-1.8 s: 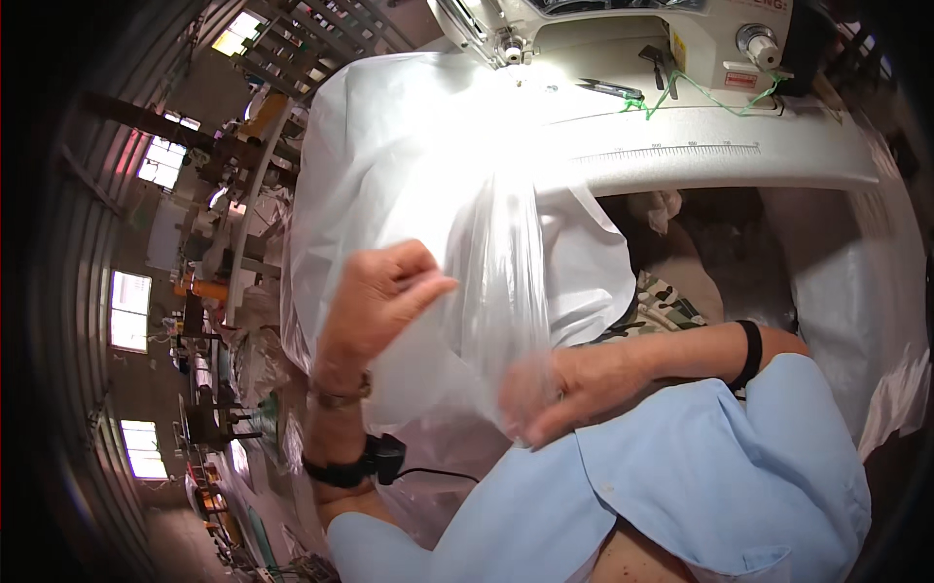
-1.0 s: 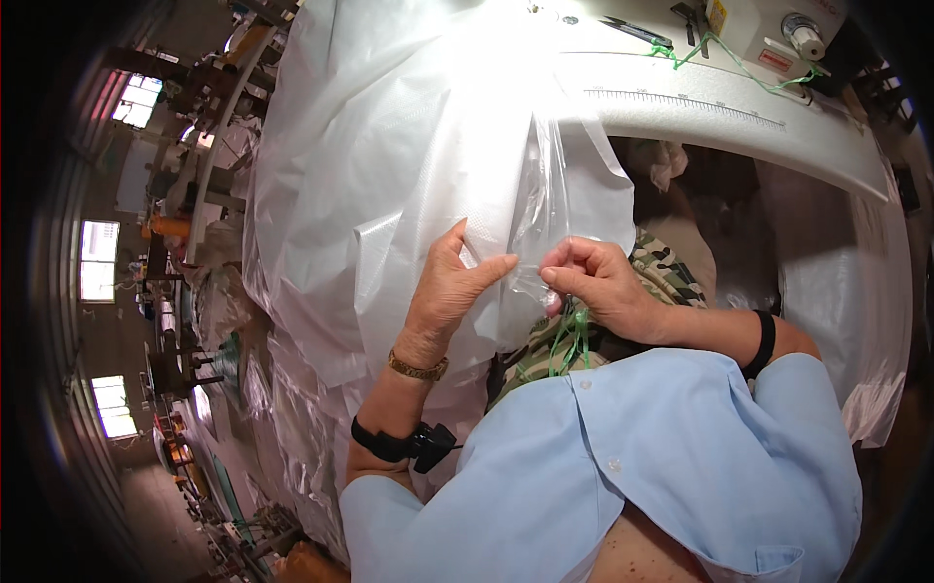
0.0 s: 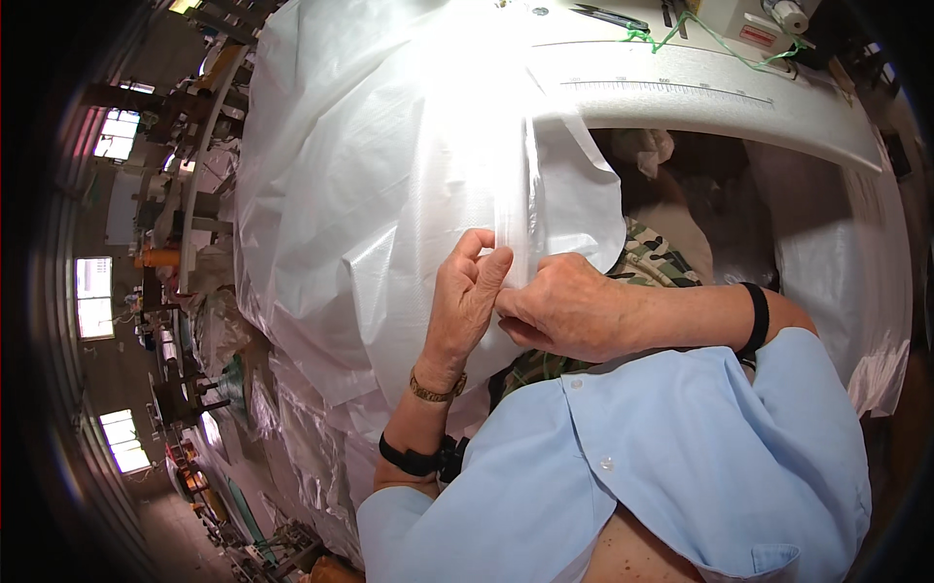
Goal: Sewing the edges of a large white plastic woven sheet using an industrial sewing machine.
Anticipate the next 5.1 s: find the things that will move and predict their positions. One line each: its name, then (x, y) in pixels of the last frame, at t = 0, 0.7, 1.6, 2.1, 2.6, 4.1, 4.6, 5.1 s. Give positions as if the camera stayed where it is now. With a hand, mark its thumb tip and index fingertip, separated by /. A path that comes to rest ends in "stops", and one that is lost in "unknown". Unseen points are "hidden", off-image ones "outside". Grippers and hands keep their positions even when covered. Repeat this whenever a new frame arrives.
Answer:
large white woven plastic sheet with clear liner: (406, 189) (399, 181) (373, 212) (377, 191) (376, 105) (346, 217) (355, 204) (373, 182)
left hand: (504, 249)/(510, 251) (399, 228)/(404, 225) (513, 243)/(512, 244) (497, 230)/(501, 246) (402, 165)/(400, 167) (474, 237)/(463, 229) (461, 245)/(461, 220) (520, 241)/(525, 231)
right hand: (518, 327)/(526, 315) (608, 198)/(613, 196) (567, 256)/(575, 260) (507, 287)/(518, 274) (411, 181)/(415, 166) (509, 141)/(499, 134) (499, 108)/(505, 76) (505, 71)/(522, 44)

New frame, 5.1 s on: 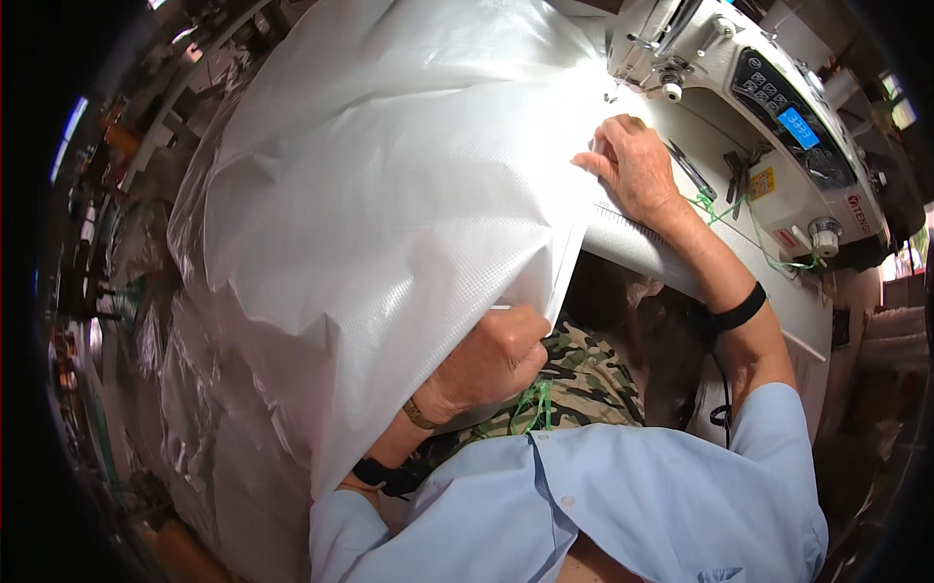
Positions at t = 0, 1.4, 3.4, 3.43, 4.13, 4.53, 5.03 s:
large white woven plastic sheet with clear liner: (401, 204) (395, 173) (428, 176) (426, 179) (444, 232) (422, 242) (440, 265)
left hand: (531, 341)/(540, 335) (565, 164)/(561, 133) (526, 358)/(532, 335) (529, 368)/(537, 347) (494, 413)/(482, 384) (274, 422)/(282, 401) (184, 397)/(186, 386)
right hand: (580, 163)/(608, 146) (609, 142)/(608, 127) (586, 154)/(577, 161) (588, 154)/(579, 161) (561, 410)/(539, 427) (589, 362)/(596, 399) (591, 340)/(569, 355)

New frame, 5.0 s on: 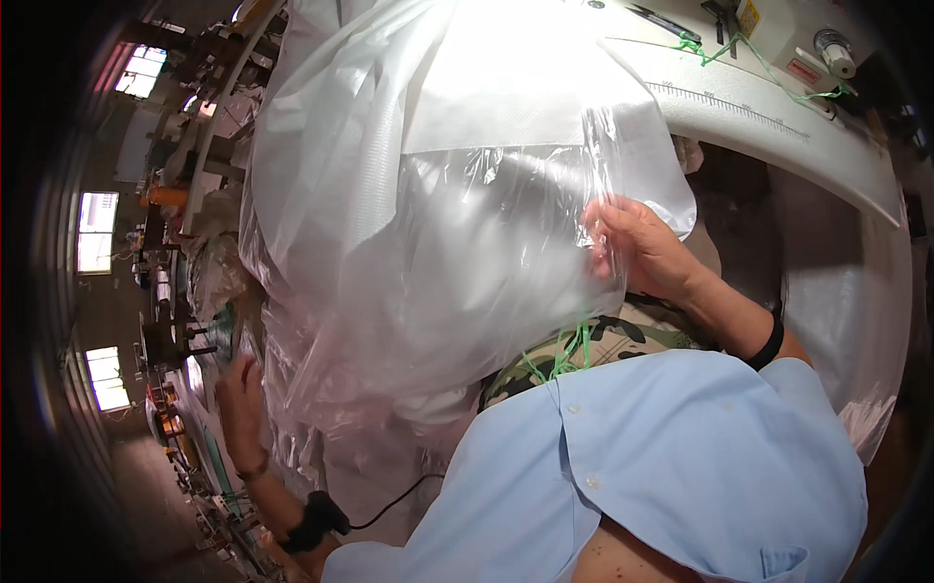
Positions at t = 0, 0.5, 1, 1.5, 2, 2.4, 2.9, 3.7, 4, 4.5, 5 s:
large white woven plastic sheet with clear liner: (423, 175) (423, 142) (422, 130) (413, 128) (417, 124) (414, 120) (417, 120) (407, 119) (403, 112) (409, 102) (398, 74)
left hand: (256, 370)/(258, 362) (537, 154)/(559, 111) (540, 128)/(537, 128) (536, 141)/(546, 148) (549, 132)/(544, 138) (535, 130)/(535, 145) (553, 129)/(548, 140) (581, 142)/(570, 162) (567, 144)/(567, 159) (542, 139)/(539, 154) (505, 88)/(496, 91)
right hand: (598, 210)/(584, 233) (621, 199)/(610, 235) (587, 201)/(589, 230) (522, 246)/(556, 248) (528, 256)/(551, 250) (555, 176)/(560, 204) (572, 191)/(584, 200) (591, 217)/(620, 220) (564, 234)/(593, 230) (537, 230)/(560, 230) (399, 185)/(393, 178)

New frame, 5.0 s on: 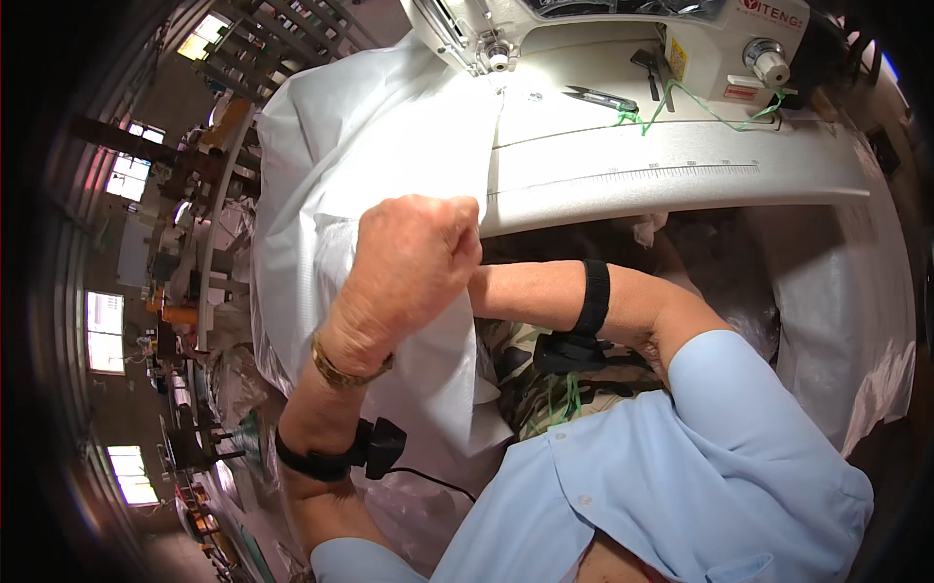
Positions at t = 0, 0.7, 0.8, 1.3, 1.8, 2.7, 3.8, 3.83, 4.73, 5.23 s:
large white woven plastic sheet with clear liner: (372, 219) (378, 271) (376, 272) (374, 285) (373, 282) (385, 289) (369, 232) (368, 231) (376, 203) (370, 196)
left hand: (463, 227)/(455, 231) (506, 288)/(510, 290) (505, 287)/(511, 290) (519, 284)/(484, 248) (490, 292)/(482, 251) (505, 281)/(505, 260) (502, 177)/(496, 179) (502, 171)/(495, 173) (491, 163)/(487, 165) (484, 140)/(478, 145)
right hand: (397, 310)/(390, 302) (520, 262)/(505, 257) (519, 266)/(507, 261) (512, 272)/(510, 262) (498, 237)/(495, 229) (495, 167)/(493, 135) (501, 154)/(502, 122) (501, 152)/(502, 121) (509, 136)/(507, 133) (503, 136)/(499, 128)

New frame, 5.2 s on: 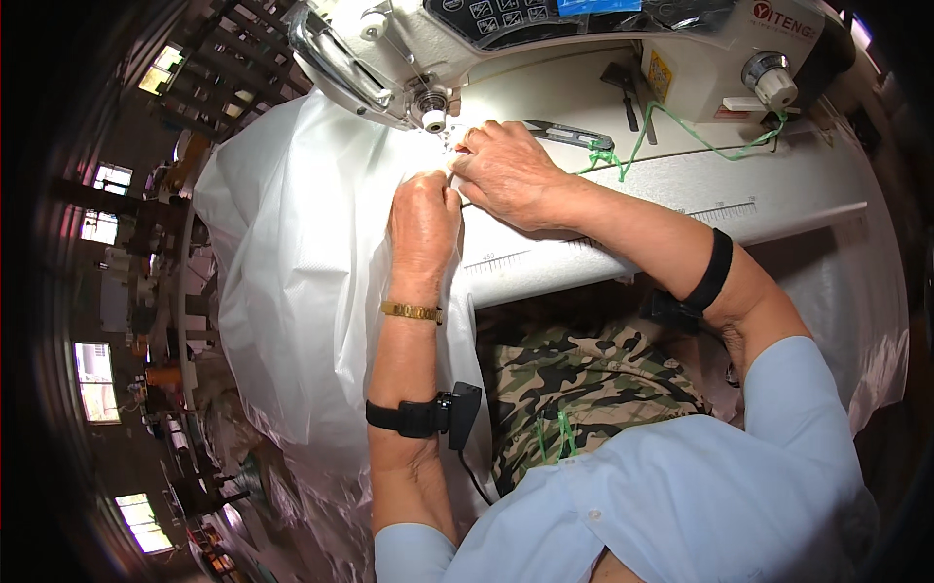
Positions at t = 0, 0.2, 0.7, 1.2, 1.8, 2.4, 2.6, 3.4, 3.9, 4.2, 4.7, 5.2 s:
large white woven plastic sheet with clear liner: (328, 270) (326, 273) (319, 281) (364, 306) (361, 292) (347, 336) (341, 342) (366, 379) (377, 353) (349, 338) (362, 355) (360, 355)
left hand: (446, 188)/(441, 194) (443, 188)/(439, 191) (443, 185)/(436, 191) (234, 243)/(227, 225) (300, 274)/(294, 275) (255, 377)/(215, 356) (491, 430)/(496, 405) (366, 402)/(359, 398) (367, 429)/(353, 419) (376, 437)/(363, 422) (434, 394)/(416, 388) (449, 402)/(437, 390)
right hand: (467, 182)/(462, 170) (465, 183)/(463, 171) (459, 185)/(460, 169) (491, 182)/(477, 148) (485, 166)/(475, 163) (508, 225)/(505, 212) (488, 354)/(506, 345) (550, 407)/(507, 387) (571, 389)/(516, 365) (555, 432)/(510, 413) (569, 392)/(539, 378) (548, 391)/(550, 393)

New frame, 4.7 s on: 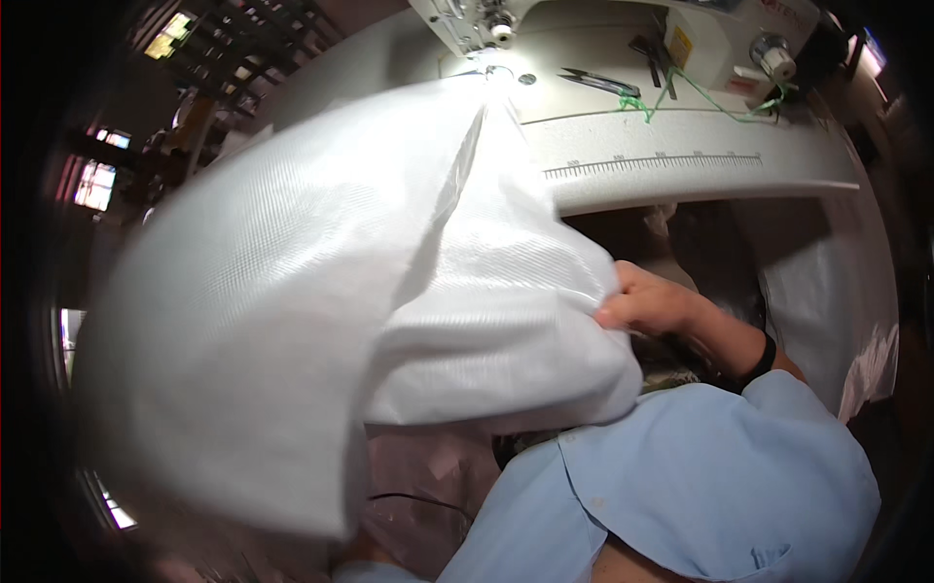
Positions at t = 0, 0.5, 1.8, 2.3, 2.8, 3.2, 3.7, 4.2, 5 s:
large white woven plastic sheet with clear liner: (365, 299) (363, 297) (383, 258) (351, 275) (342, 355) (351, 339) (355, 290) (362, 279) (380, 297)
left hand: (431, 357)/(412, 351) (448, 360)/(435, 351) (227, 190)/(239, 164) (293, 220)/(277, 196) (671, 387)/(678, 370) (672, 393)/(679, 374) (560, 346)/(560, 309) (457, 293)/(454, 290) (515, 224)/(508, 190)
right hand: (595, 319)/(562, 309) (565, 332)/(564, 339) (461, 177)/(449, 180) (475, 102)/(469, 113) (486, 85)/(486, 99) (515, 90)/(522, 102) (515, 404)/(503, 393) (513, 438)/(499, 412) (555, 252)/(541, 272)

